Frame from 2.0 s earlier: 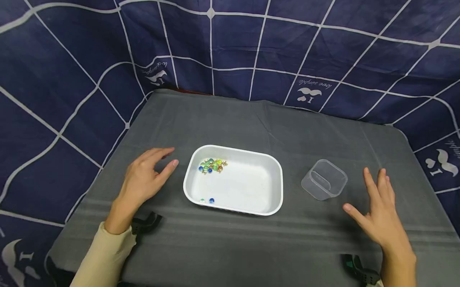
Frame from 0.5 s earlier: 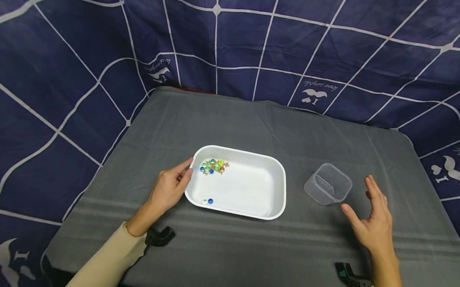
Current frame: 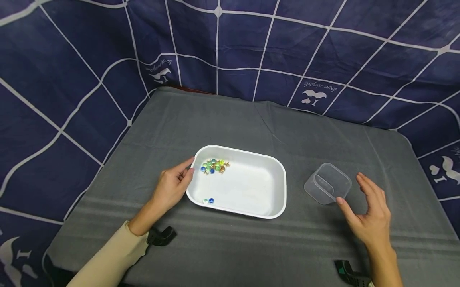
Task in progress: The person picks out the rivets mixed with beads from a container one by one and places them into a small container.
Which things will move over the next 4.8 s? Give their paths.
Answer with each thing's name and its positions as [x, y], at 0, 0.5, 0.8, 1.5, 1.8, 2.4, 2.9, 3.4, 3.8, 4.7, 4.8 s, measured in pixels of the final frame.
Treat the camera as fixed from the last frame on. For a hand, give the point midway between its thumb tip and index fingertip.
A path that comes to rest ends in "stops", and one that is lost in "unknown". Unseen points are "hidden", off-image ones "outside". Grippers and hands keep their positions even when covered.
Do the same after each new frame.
right hand: [351, 189] [337, 184] [330, 182] [313, 177] [308, 176] [294, 175] [279, 172] [270, 166] [259, 163] [245, 157] [244, 157]

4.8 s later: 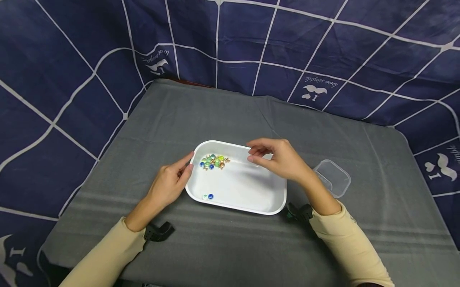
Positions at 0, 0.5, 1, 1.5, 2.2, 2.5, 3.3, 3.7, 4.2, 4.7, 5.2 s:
right hand: [246, 153] [239, 151] [232, 150] [225, 153] [219, 166] [215, 166] [217, 171] [217, 172] [219, 174] [223, 174] [225, 174]

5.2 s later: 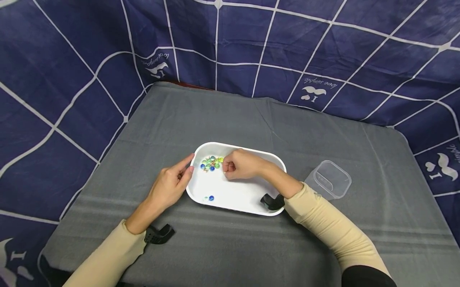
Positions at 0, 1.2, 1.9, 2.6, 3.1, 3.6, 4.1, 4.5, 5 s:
small copper rivet: [225, 172] [229, 162] [248, 158] [263, 154] [282, 150] [300, 147] [310, 146] [317, 150] [328, 154]
right hand: [225, 175] [231, 165] [248, 161] [263, 158] [283, 152] [302, 149] [311, 148] [318, 152] [330, 157]

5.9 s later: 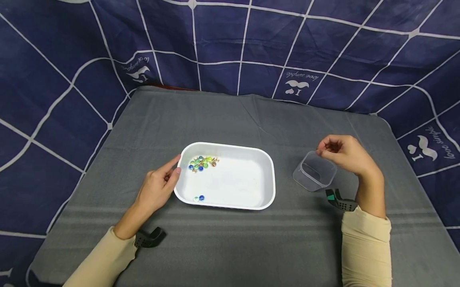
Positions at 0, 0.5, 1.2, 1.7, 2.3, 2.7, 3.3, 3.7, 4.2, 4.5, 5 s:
right hand: [320, 153] [320, 152] [315, 151] [309, 148] [299, 146] [294, 146] [285, 148] [278, 147] [263, 144] [256, 143] [243, 145]

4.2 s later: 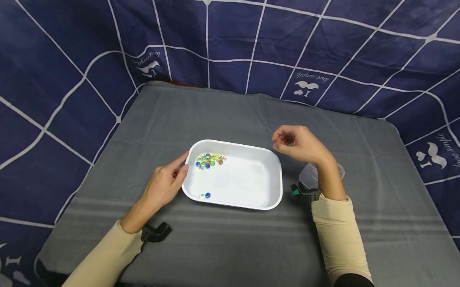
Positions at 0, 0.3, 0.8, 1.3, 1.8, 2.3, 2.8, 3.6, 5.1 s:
right hand: [273, 144] [266, 143] [253, 144] [237, 149] [227, 150] [222, 152] [219, 159] [221, 163] [226, 167]

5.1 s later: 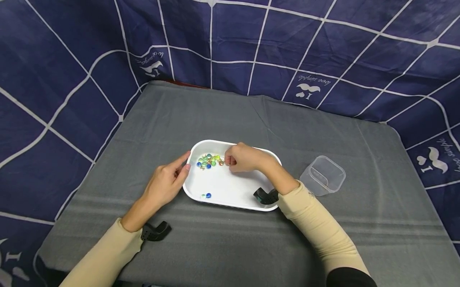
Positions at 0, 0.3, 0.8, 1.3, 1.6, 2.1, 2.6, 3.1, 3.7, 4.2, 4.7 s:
small copper rivet: hidden [228, 164] [232, 163] [235, 160] [239, 158] [246, 154] [256, 150] [260, 148] [270, 147] [279, 150] [288, 152]
right hand: [228, 168] [228, 166] [231, 164] [235, 161] [238, 159] [247, 155] [256, 150] [260, 149] [271, 148] [280, 150] [289, 152]

